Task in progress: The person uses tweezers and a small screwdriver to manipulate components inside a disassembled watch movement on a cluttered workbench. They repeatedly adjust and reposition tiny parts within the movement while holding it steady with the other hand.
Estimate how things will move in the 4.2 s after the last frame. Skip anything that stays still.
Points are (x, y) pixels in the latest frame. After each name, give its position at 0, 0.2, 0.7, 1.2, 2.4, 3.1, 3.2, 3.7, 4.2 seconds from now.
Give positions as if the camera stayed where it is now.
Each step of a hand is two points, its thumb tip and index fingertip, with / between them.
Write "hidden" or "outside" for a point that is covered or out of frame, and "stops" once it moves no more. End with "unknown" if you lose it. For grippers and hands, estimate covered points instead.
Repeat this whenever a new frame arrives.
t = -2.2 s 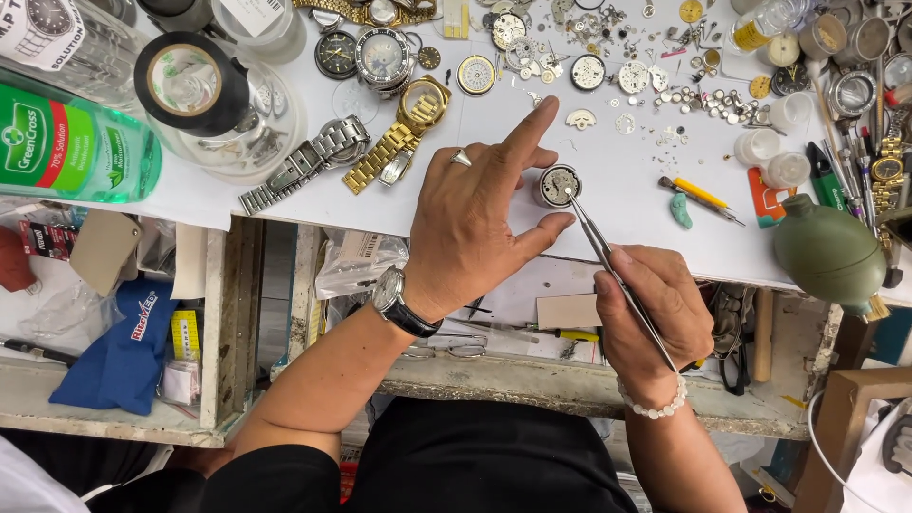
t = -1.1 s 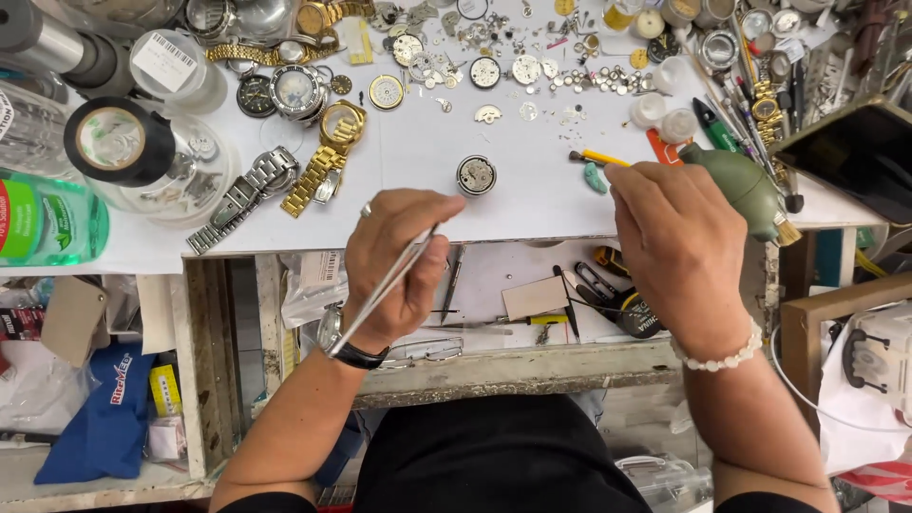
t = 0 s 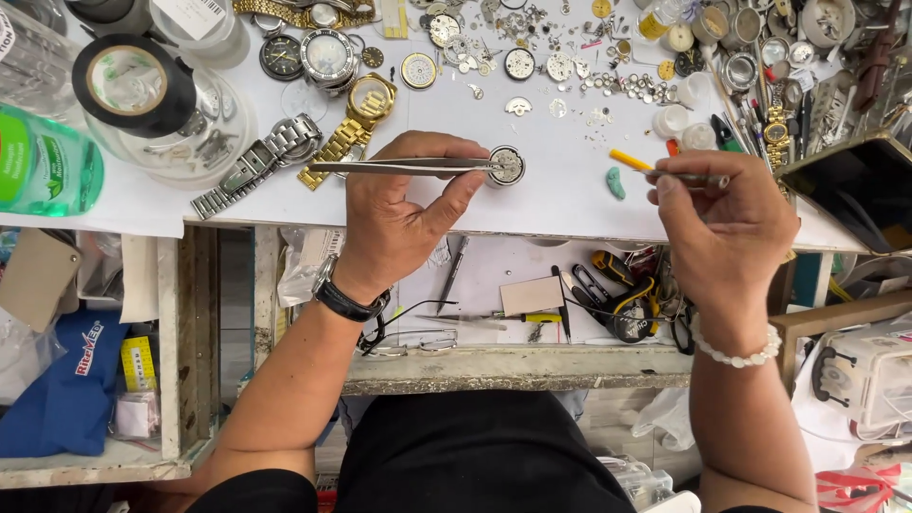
small metal screwdriver: (687, 178) (672, 166) (652, 167) (661, 184) (542, 166) (538, 166) (538, 166) (538, 164) (531, 162)
right hand: (665, 169)/(674, 163) (651, 167)/(659, 163) (642, 168)/(646, 160) (653, 176)/(650, 174) (542, 170)/(583, 139) (538, 168)/(578, 140) (538, 167)/(579, 139) (537, 167)/(575, 138) (527, 159)/(564, 132)

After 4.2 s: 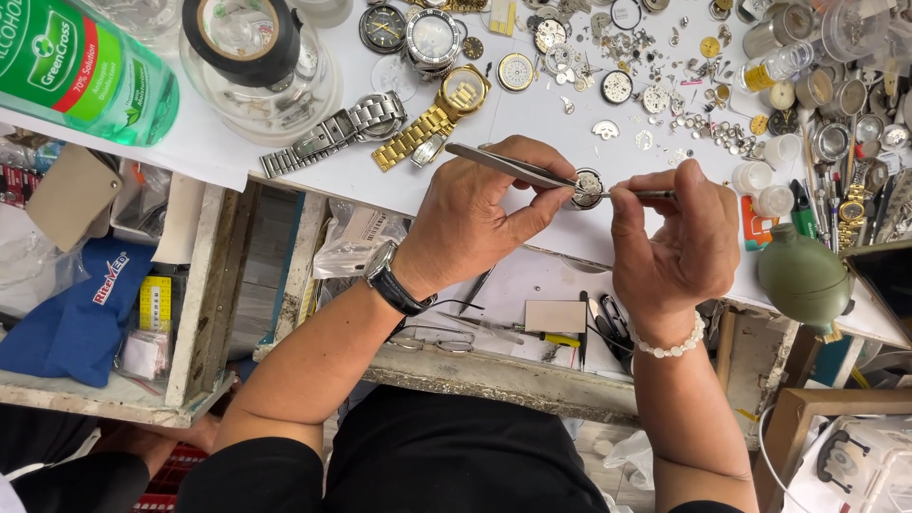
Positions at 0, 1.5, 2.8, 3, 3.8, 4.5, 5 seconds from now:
steel tweezers: (512, 167) (510, 165) (518, 168) (519, 167) (521, 168) (493, 171) (498, 171)
left hand: (568, 191)/(563, 177) (567, 193)/(561, 176) (578, 190)/(575, 175) (577, 192)/(575, 174) (578, 189)/(577, 171) (516, 135)/(524, 113) (479, 150)/(525, 101)
right hand: (626, 188)/(692, 173) (634, 184)/(687, 168) (657, 176)/(678, 163) (664, 179)/(686, 152) (653, 173)/(675, 161) (652, 189)/(678, 170) (654, 191)/(688, 172)

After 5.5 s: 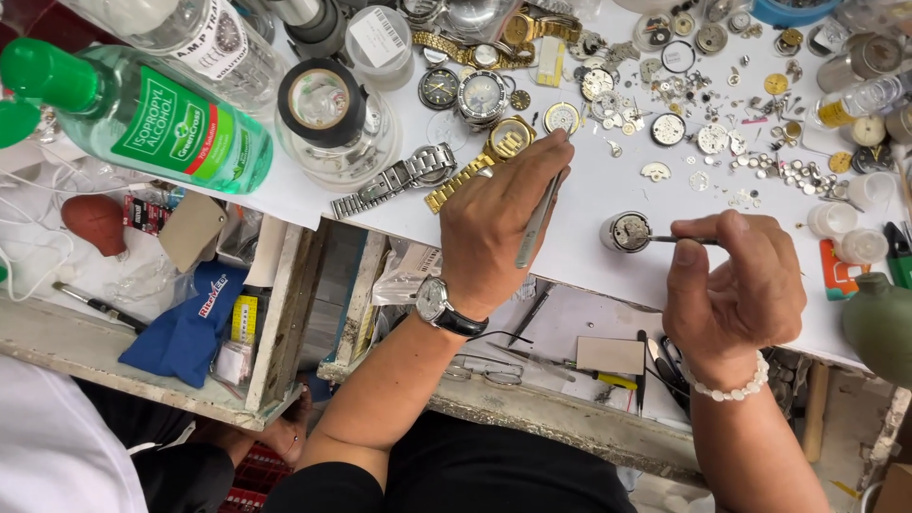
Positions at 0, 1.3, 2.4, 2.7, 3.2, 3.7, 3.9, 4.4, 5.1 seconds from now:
steel tweezers: (542, 209) (531, 245) (533, 242) (506, 257) (641, 373) (842, 416) (789, 366) (713, 326) (710, 329)
small metal screwdriver: (683, 239) (685, 236) (685, 234) (774, 268) (790, 299) (808, 307) stops
left hand: (556, 182)/(566, 148) (587, 238)/(593, 231) (587, 241)/(590, 229) (567, 255)/(571, 238) (616, 401)/(622, 374) (657, 294)/(668, 198) (636, 262)/(679, 170) (634, 254)/(660, 158) (636, 251)/(659, 159)
right hand: (696, 240)/(731, 220) (696, 240)/(740, 213) (691, 234)/(741, 211) (765, 268)/(790, 273) (792, 307)/(808, 298) (859, 423)/(813, 362) (759, 335)/(793, 325) (697, 311)/(718, 298) (693, 309)/(713, 300)

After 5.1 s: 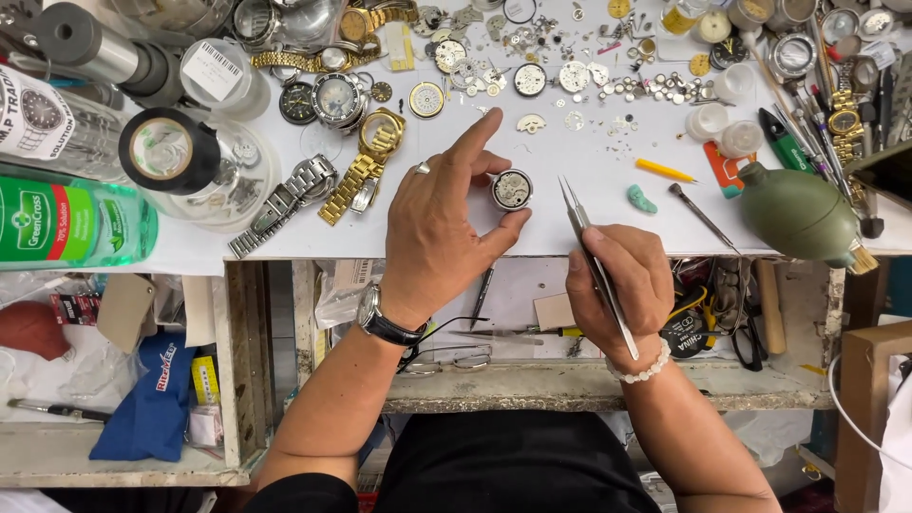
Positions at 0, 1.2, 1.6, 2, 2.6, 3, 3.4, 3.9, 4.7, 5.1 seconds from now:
steel tweezers: (598, 266) (622, 265) (626, 269) (622, 267) (614, 271) (660, 246) (624, 237) (640, 226) (684, 234) (645, 199)
left hand: (520, 211)/(492, 120) (558, 215)/(529, 143) (560, 215)/(531, 143) (553, 213)/(530, 140) (543, 211)/(515, 135) (526, 211)/(499, 128) (524, 213)/(497, 127) (524, 209)/(488, 116) stops
right hand: (581, 252)/(592, 239) (605, 253)/(621, 248) (603, 261)/(619, 245) (601, 258)/(618, 247) (596, 263)/(603, 245) (642, 224)/(669, 200) (599, 221)/(614, 198) (612, 207)/(623, 190) (659, 213)/(674, 202) (627, 183)/(639, 167)

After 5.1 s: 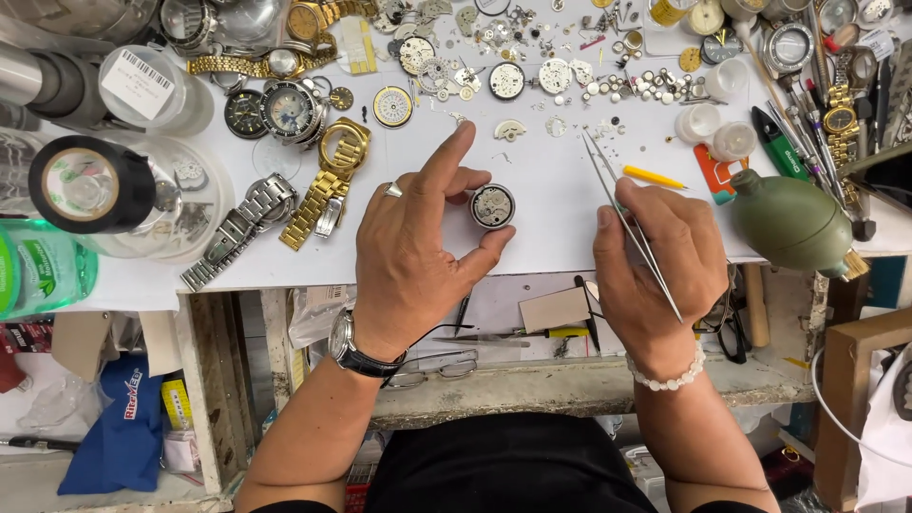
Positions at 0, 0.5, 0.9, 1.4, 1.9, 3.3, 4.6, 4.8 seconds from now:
steel tweezers: (631, 225) (627, 216) (627, 218) (634, 217) (636, 218) (640, 263) (595, 363) (555, 384)
left hand: (504, 225)/(462, 136) (503, 224)/(460, 138) (500, 225)/(460, 139) (501, 225)/(459, 139) (501, 225)/(459, 140) (502, 227)/(457, 139) (564, 319)/(574, 303) (561, 327)/(557, 312)
right hand: (612, 206)/(625, 189) (604, 195)/(615, 182) (604, 196)/(614, 183) (609, 198)/(623, 181) (613, 197)/(628, 184) (607, 240)/(612, 234) (563, 320)/(582, 327) (524, 361)/(556, 333)

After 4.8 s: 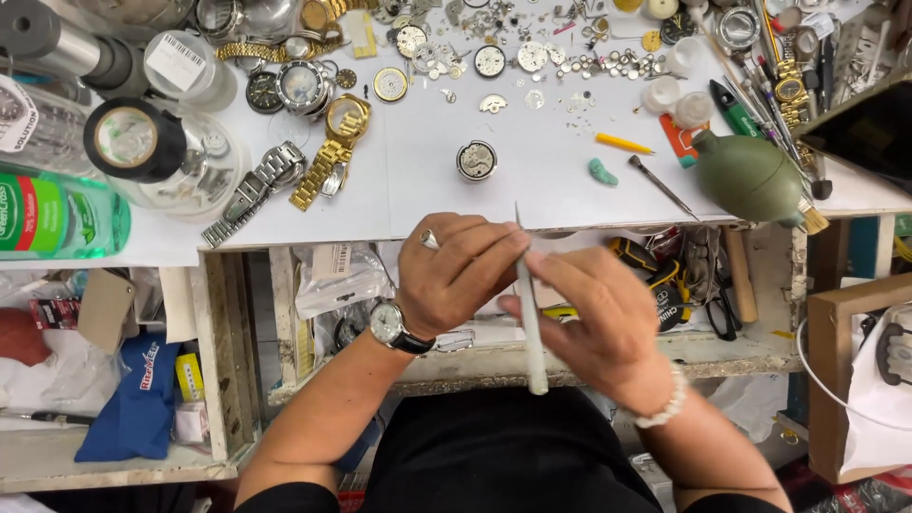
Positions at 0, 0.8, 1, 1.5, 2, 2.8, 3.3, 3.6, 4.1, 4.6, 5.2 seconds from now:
steel tweezers: (529, 302) (450, 271) (455, 263) (455, 263) (454, 262) (442, 261) stops
yellow oiler pen: (624, 144) (688, 71) (702, 67) (696, 69) (694, 68) (558, 196) (549, 197) stops
left hand: (533, 252)/(529, 236) (485, 224)/(473, 229) (492, 220)/(480, 220) (491, 221)/(481, 220) (490, 220)/(479, 219) (459, 226)/(466, 216) (460, 224)/(467, 213) (462, 226)/(468, 214) stops
right hand: (503, 288)/(528, 252) (678, 73)/(660, 51) (702, 65)/(701, 51) (700, 65)/(695, 53) (699, 64)/(692, 53) (543, 202)/(559, 190) (535, 204)/(543, 193) stops

